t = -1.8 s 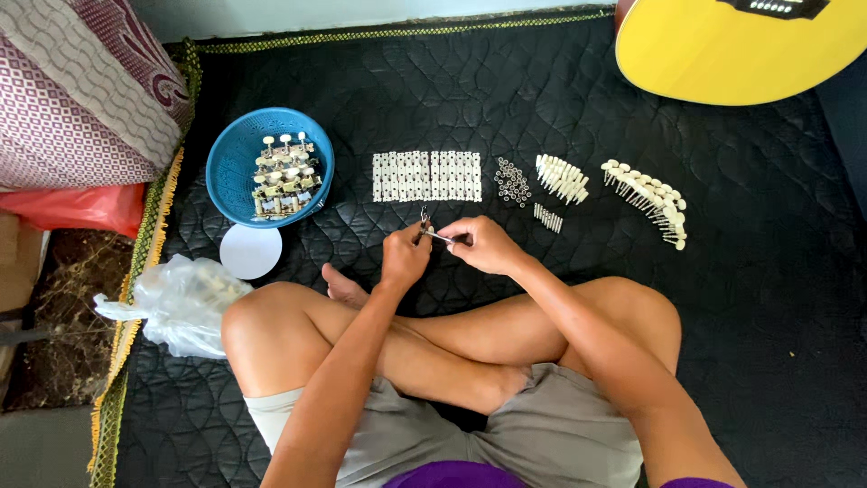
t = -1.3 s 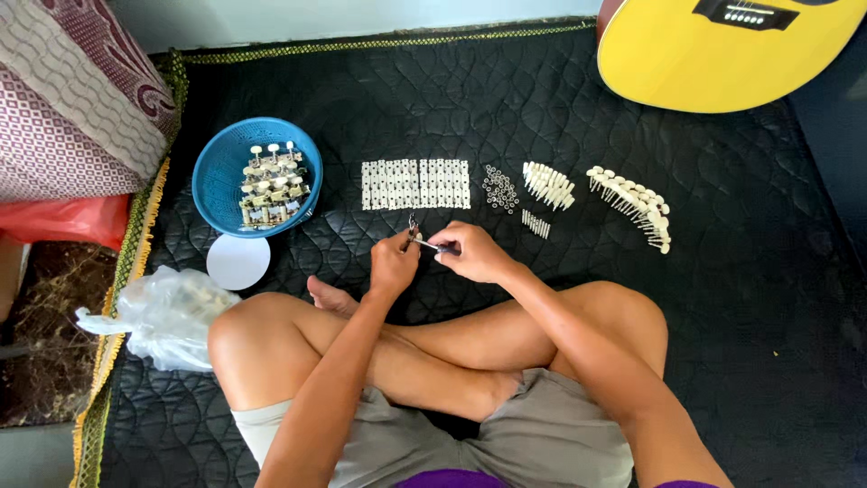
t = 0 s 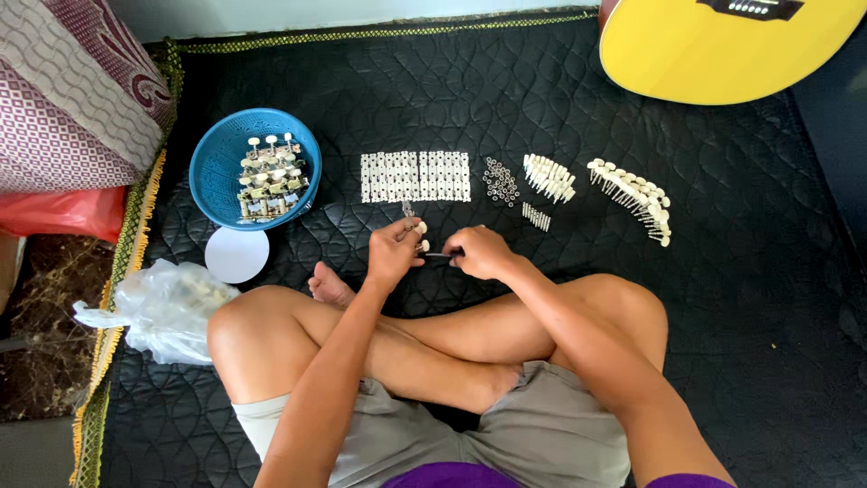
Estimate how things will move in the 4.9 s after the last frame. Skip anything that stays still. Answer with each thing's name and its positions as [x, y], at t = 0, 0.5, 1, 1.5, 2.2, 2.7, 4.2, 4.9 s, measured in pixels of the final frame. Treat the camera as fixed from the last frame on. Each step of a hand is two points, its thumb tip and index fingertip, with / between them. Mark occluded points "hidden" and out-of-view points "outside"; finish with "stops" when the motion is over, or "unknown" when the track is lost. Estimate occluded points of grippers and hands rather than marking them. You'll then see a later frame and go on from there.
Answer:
small black-handled screwdriver: [443, 255] [449, 258] [455, 262] [461, 266] stops
metal guitar tuner plate assembly: [413, 228] [427, 243] [435, 251] [427, 246] [430, 245] [430, 244] [429, 235] [426, 234]
tuning peg with cream button: [421, 228] [427, 235] [433, 242] [439, 249] [441, 249] [442, 250] [440, 239] [437, 240]
left hand: [418, 229]/[419, 220] [431, 245]/[433, 239] [442, 259]/[446, 249] [438, 249]/[438, 245] [440, 249]/[441, 244] [438, 253]/[441, 244] [437, 248]/[442, 229] [434, 249]/[439, 230]
right hand: [449, 260]/[447, 255] [442, 236]/[431, 239] [439, 245]/[440, 251] [504, 193]/[503, 196] [501, 200]/[499, 202] [501, 193]/[505, 196] [561, 212]/[566, 209] [553, 211]/[552, 218]

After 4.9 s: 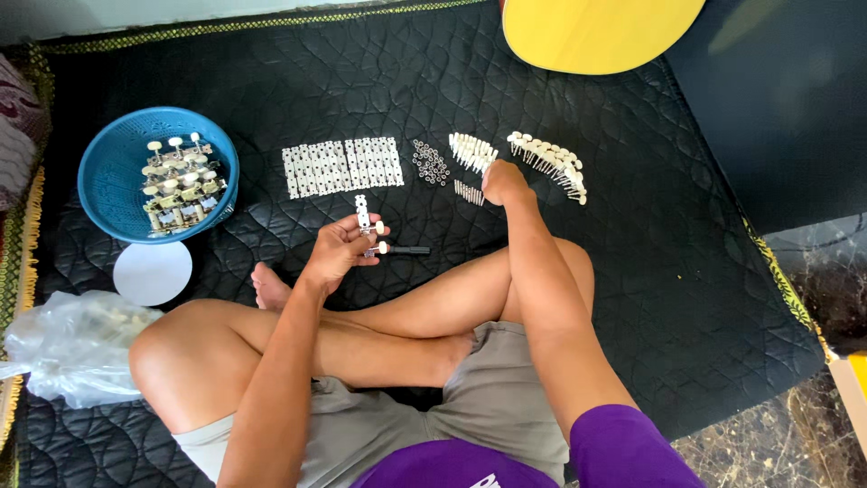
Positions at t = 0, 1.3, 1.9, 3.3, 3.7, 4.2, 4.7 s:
tuning peg with cream button: [378, 228] [379, 228] [382, 228] [419, 155] [540, 130] [533, 144] [523, 141]
left hand: [376, 237]/[379, 218] [376, 245]/[378, 223] [372, 228]/[378, 231] [370, 226]/[376, 230] [365, 223]/[373, 226] stops
right hand: [485, 188]/[485, 194] [384, 229]/[380, 219] [383, 232]/[382, 226] [420, 152]/[416, 151] [540, 127]/[535, 129] [534, 147]/[529, 142] [526, 144]/[523, 139]

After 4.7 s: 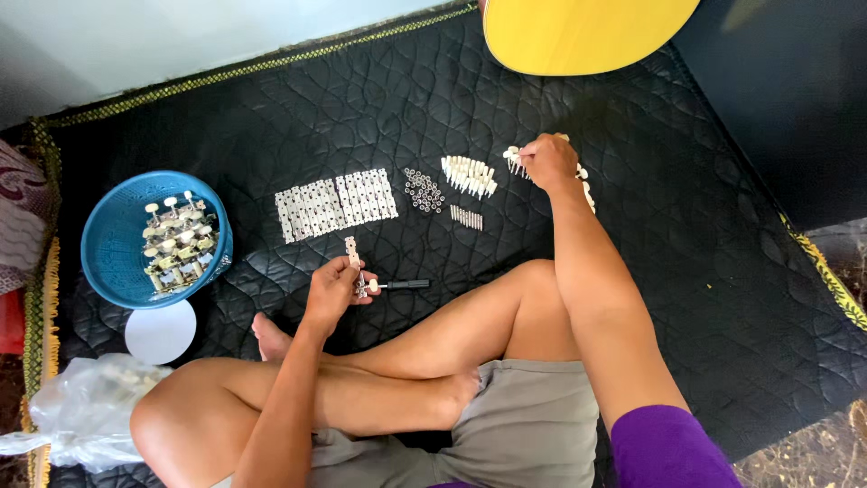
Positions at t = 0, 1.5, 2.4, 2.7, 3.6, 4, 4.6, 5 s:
small black-handled screwdriver: [402, 285] [389, 287] [368, 262] [361, 271] [364, 273] [364, 275] [365, 277] [374, 269]
metal guitar tuner plate assembly: [356, 266] [345, 255] [306, 256] [309, 255] [322, 260] [328, 260] [342, 261] [343, 260]
left hand: [355, 265]/[363, 265] [349, 262]/[349, 243] [320, 260]/[314, 246] [323, 260]/[317, 249] [327, 262]/[330, 253] [331, 268]/[336, 258] [342, 272]/[349, 262] [360, 277]/[348, 254]
right hand: [523, 157]/[520, 152] [396, 290]/[397, 280] [372, 271]/[359, 261] [367, 279]/[354, 270] [364, 277]/[353, 275] [365, 282]/[355, 282] [364, 289]/[373, 280] [371, 276]/[366, 268]

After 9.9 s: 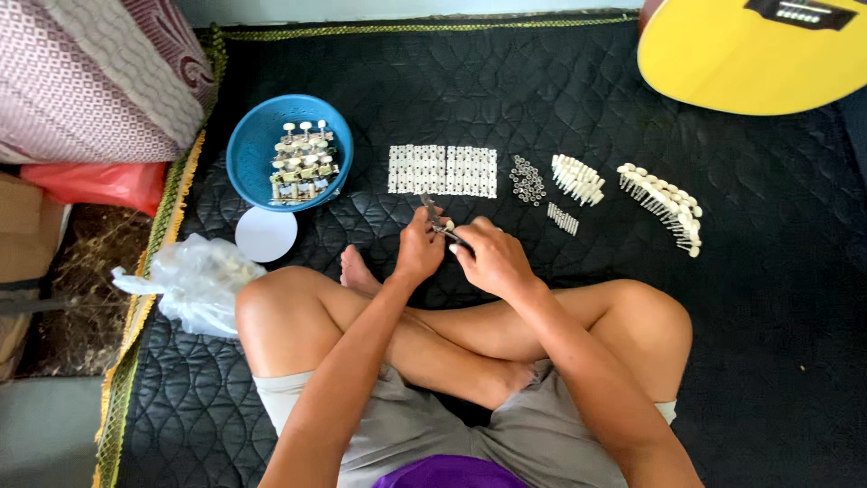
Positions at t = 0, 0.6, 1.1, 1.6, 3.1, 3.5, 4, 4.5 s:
small black-handled screwdriver: [458, 240] [458, 239] [462, 244] [460, 242] [459, 235] [468, 246] [474, 273] [474, 273]
left hand: [439, 233]/[439, 210] [438, 235]/[439, 211] [439, 236]/[439, 211] [440, 236]/[440, 210] [442, 235]/[443, 212] [440, 228]/[436, 204] [460, 241]/[454, 218] [463, 256]/[459, 232]
right hand: [457, 249]/[454, 236] [465, 247]/[464, 244] [466, 249]/[461, 243] [462, 250]/[456, 240] [470, 246]/[467, 244] [483, 255]/[486, 253] [472, 232]/[458, 228] [463, 248]/[464, 250]

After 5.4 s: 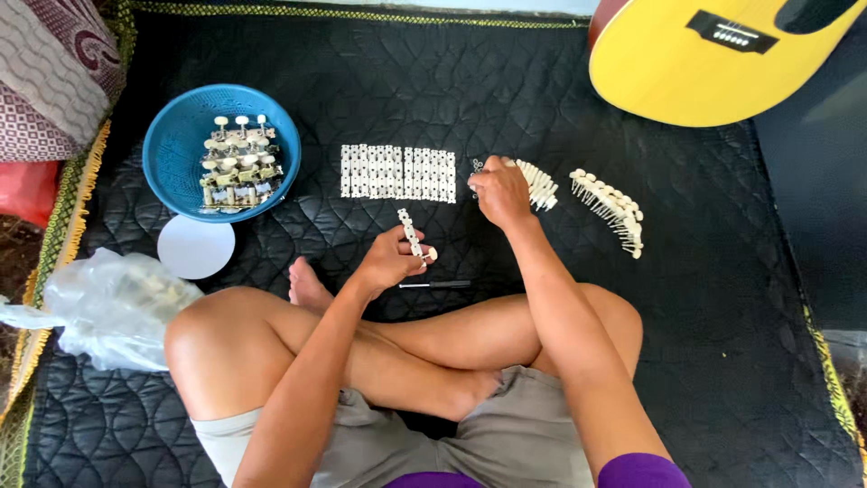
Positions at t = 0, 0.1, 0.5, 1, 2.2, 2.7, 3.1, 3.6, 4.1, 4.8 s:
white tuner string post: hidden hidden hidden [436, 218] [543, 230] [533, 231] hidden hidden hidden hidden
left hand: [421, 265]/[422, 238] [421, 263]/[422, 238] [422, 262]/[424, 237] [426, 252]/[421, 223] [426, 246]/[421, 215] [420, 246]/[415, 215] [421, 248]/[415, 217] [427, 256]/[424, 226] [422, 239]/[422, 227] [427, 248]/[431, 240]
right hand: [477, 184]/[472, 188] [475, 185]/[472, 189] [471, 187]/[470, 192] [438, 219]/[435, 229] [549, 221]/[548, 223] [539, 223]/[538, 230] [537, 221]/[537, 226] [474, 233]/[466, 229] [434, 251]/[433, 240] [439, 254]/[440, 250]

